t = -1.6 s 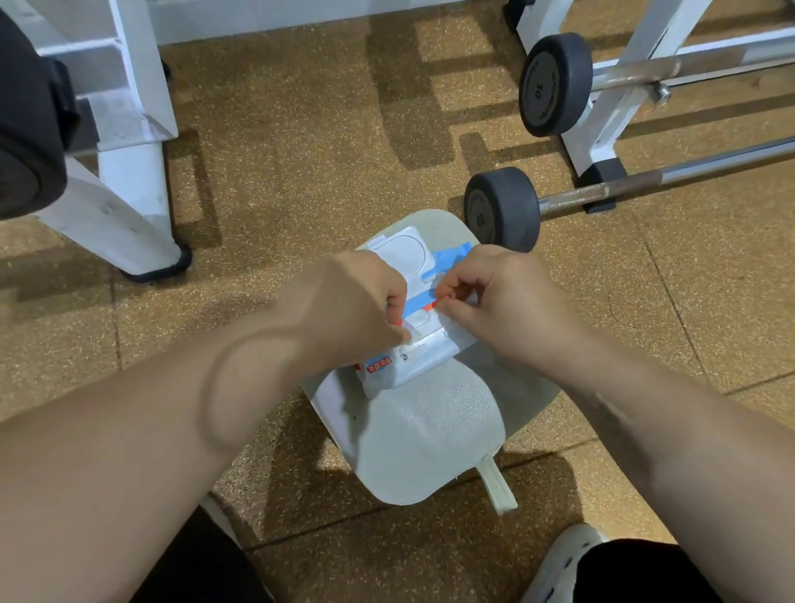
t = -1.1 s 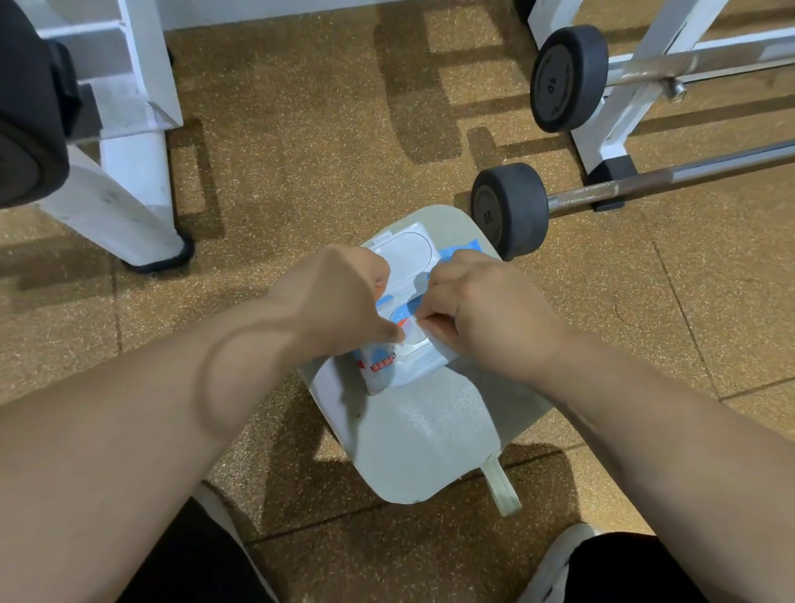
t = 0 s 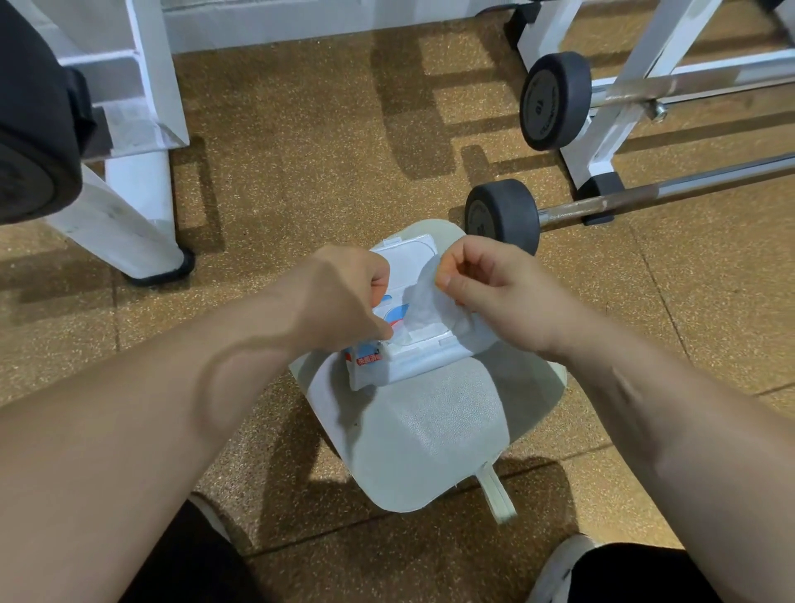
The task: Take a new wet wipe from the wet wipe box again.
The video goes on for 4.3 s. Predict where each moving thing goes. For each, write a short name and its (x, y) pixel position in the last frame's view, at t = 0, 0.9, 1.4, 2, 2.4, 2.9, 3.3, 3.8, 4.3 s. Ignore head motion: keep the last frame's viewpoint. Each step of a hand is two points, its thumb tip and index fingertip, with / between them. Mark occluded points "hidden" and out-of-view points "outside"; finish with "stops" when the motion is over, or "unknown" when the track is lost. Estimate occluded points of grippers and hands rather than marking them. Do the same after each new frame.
white wet wipe: (429, 302) (472, 239) (553, 194) (609, 254) (636, 225) (522, 215) hidden hidden hidden
blue and white wet wipe pack: (410, 323) (418, 306) (426, 302) (439, 296) (442, 291) (409, 314) stops
left hand: (388, 329)/(362, 302) (390, 322)/(367, 306) (395, 324)/(376, 307) (454, 297)/(466, 281) (438, 278)/(424, 284) (533, 182)/(472, 223) unknown
right hand: (432, 281)/(439, 281) (538, 167)/(525, 188) (667, 101)/(629, 110) (715, 106)/(703, 138) (688, 137)/(677, 169) (549, 118)/(542, 150) unknown

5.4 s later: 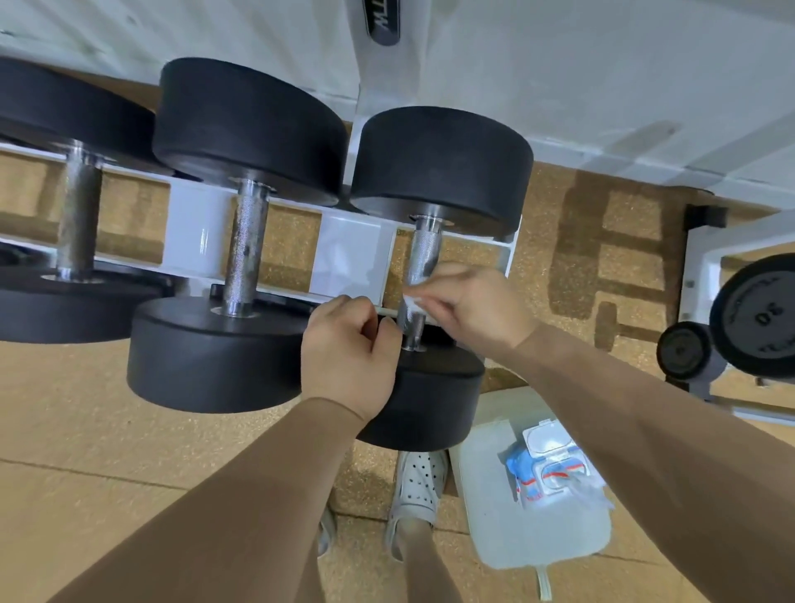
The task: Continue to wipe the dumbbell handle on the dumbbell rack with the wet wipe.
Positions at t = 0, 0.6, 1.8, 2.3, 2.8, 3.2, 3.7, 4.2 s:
white wet wipe: (414, 305) (421, 257) (403, 323) (403, 316) (399, 318) (399, 317) (397, 317) (405, 282)
right hand: (423, 295)/(407, 285) (424, 240)/(414, 237) (427, 323)/(398, 314) (420, 313)/(396, 305) (413, 310)/(393, 316) (404, 312)/(387, 312) (408, 320)/(396, 312) (410, 283)/(401, 273)

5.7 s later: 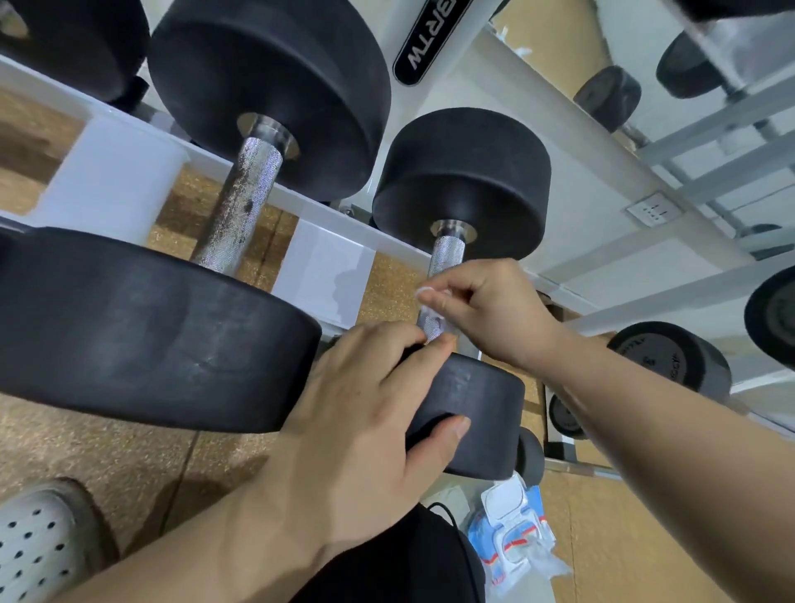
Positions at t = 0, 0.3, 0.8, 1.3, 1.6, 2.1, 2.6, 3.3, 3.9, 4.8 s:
white wet wipe: (425, 293) (422, 262) (409, 314) (417, 280) (412, 305) (421, 279) (416, 284) (419, 271) (423, 272) (423, 254)
right hand: (419, 293)/(417, 296) (424, 257)/(418, 254) (411, 309)/(399, 310) (420, 276)/(414, 277) (421, 296)/(408, 293) (428, 282)/(418, 276) (424, 281)/(414, 283) (434, 275)/(417, 269) (434, 289)/(419, 282) (438, 271)/(420, 261)

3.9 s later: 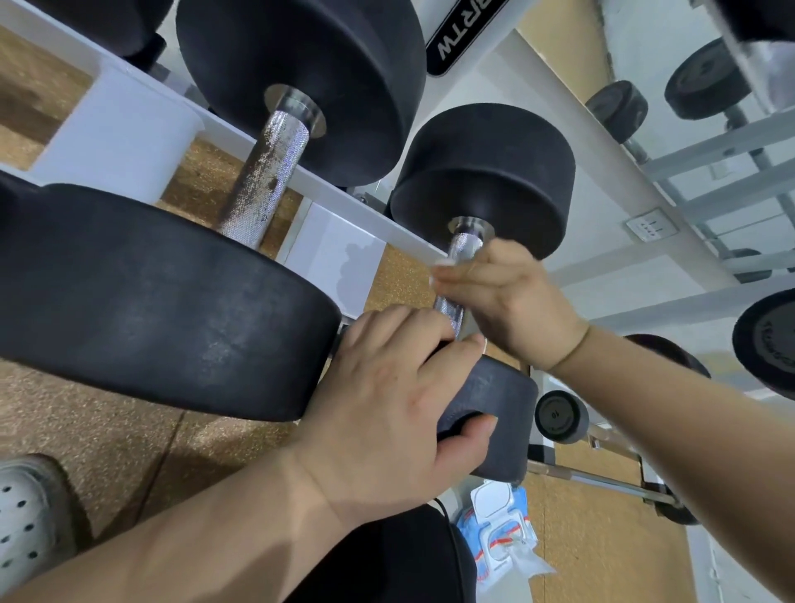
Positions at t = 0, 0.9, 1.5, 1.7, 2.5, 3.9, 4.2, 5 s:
white wet wipe: (441, 267) (442, 249) (429, 296) (448, 258) (475, 261) (463, 289) (477, 271) (484, 253)
left hand: (478, 405)/(466, 337) (476, 402)/(463, 334) (476, 401)/(462, 328) (474, 398)/(460, 329) (535, 374)/(485, 377) (532, 394)/(482, 368) stops
right hand: (451, 286)/(436, 277) (456, 267)/(438, 256) (440, 314)/(423, 310) (460, 264)/(444, 266) (469, 273)/(470, 262) (453, 297)/(464, 304) (473, 267)/(479, 274) (478, 260)/(486, 263)

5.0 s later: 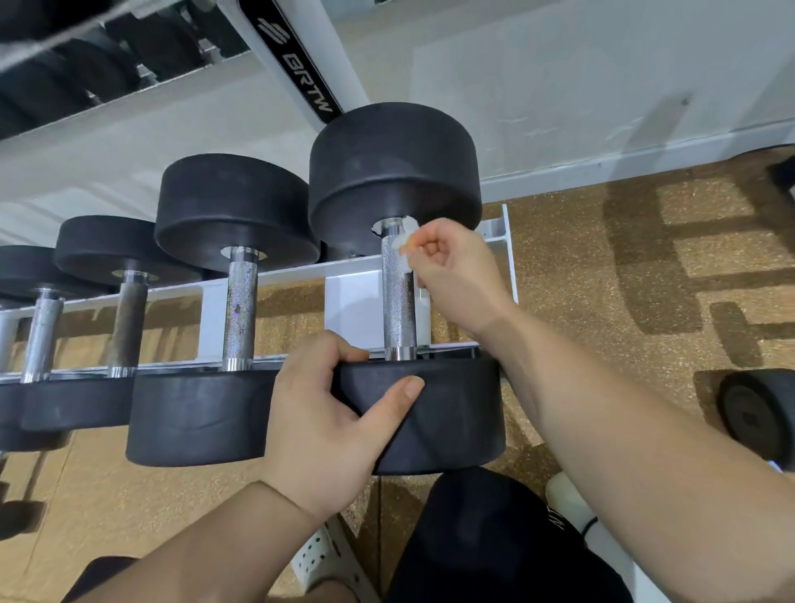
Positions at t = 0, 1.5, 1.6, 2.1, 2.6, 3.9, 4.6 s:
white wet wipe: (405, 244) (147, 302) (165, 302) (164, 271) (181, 287) (225, 286) (214, 335)
left hand: (413, 377)/(368, 372) (145, 288)/(142, 301) (159, 297)/(147, 287) (137, 270)/(133, 281) (157, 297)/(146, 272) (115, 369)/(132, 371) (133, 408)/(149, 376)
right hand: (409, 251)/(409, 251) (146, 313)/(153, 298) (173, 311)/(167, 297) (210, 262)/(185, 270) (214, 280)/(202, 275) (223, 295)/(230, 284) (209, 336)/(220, 333)

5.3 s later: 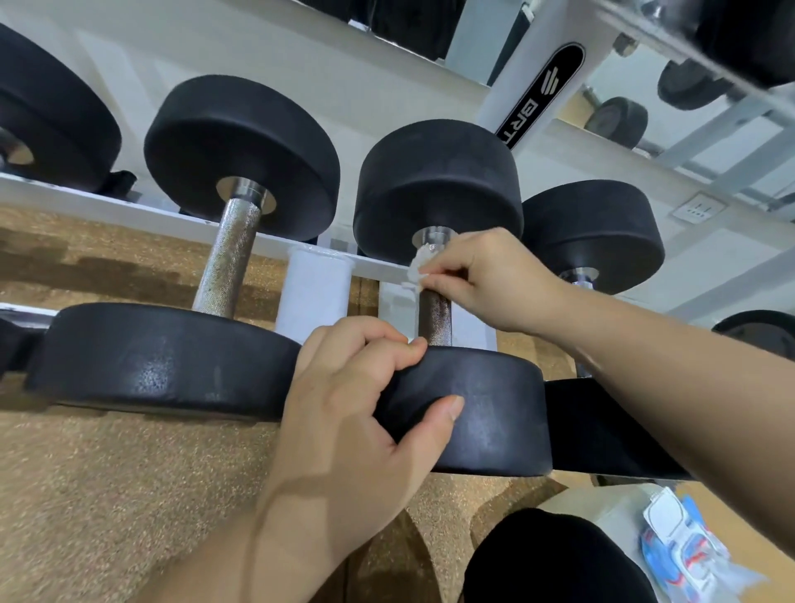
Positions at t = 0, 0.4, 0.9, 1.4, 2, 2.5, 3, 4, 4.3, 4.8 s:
white wet wipe: (422, 267) (420, 267) (420, 317) (424, 325) (422, 323) (422, 261) (422, 262) (413, 304) (415, 294) (423, 275)
left hand: (448, 394)/(422, 352) (446, 394)/(417, 352) (443, 389)/(414, 351) (445, 394)/(416, 352) (446, 393)/(415, 354) (443, 390)/(413, 354) (443, 305)/(433, 335) (424, 323)/(415, 352) (422, 326)/(416, 352) (431, 327)/(414, 346)
right hand: (422, 281)/(421, 282) (427, 283)/(421, 280) (427, 324)/(419, 322) (437, 333)/(419, 328) (434, 311)/(417, 310) (439, 256)/(424, 246) (441, 275)/(425, 275) (441, 333)/(414, 318) (439, 294)/(424, 297) (421, 270)/(420, 269)

